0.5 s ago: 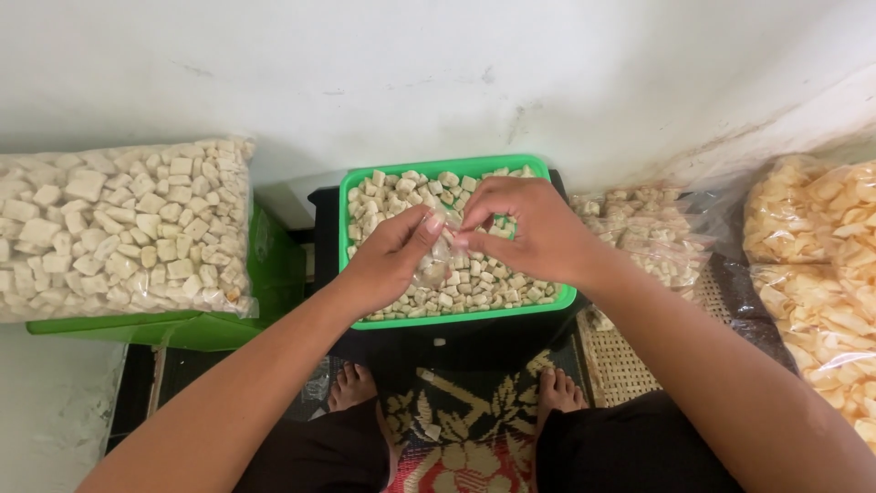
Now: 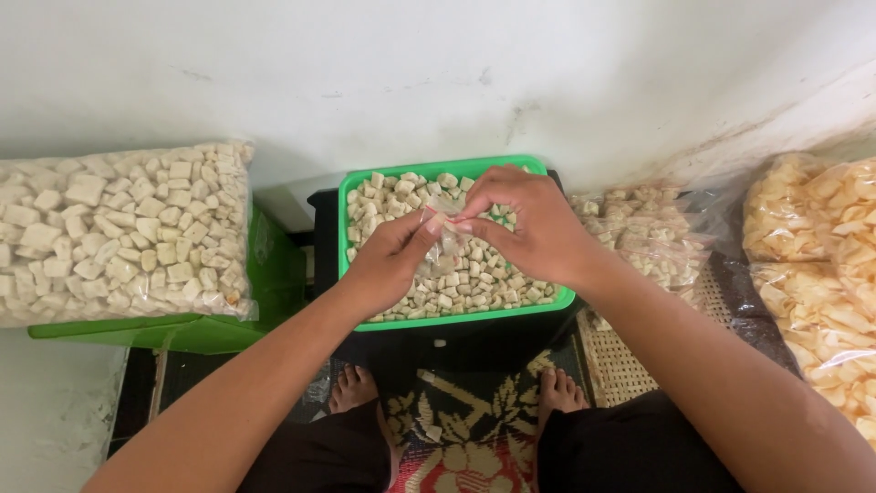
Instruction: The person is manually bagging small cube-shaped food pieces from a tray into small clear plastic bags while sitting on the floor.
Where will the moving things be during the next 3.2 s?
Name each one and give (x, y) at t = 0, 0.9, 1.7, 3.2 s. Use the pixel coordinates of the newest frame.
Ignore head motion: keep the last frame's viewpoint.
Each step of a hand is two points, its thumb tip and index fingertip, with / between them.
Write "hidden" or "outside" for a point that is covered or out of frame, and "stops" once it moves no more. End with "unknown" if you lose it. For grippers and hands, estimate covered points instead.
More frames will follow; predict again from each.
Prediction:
left hand: (434, 223)/(452, 238) (426, 221)/(449, 224) (448, 230)/(457, 232) (436, 212)/(428, 219)

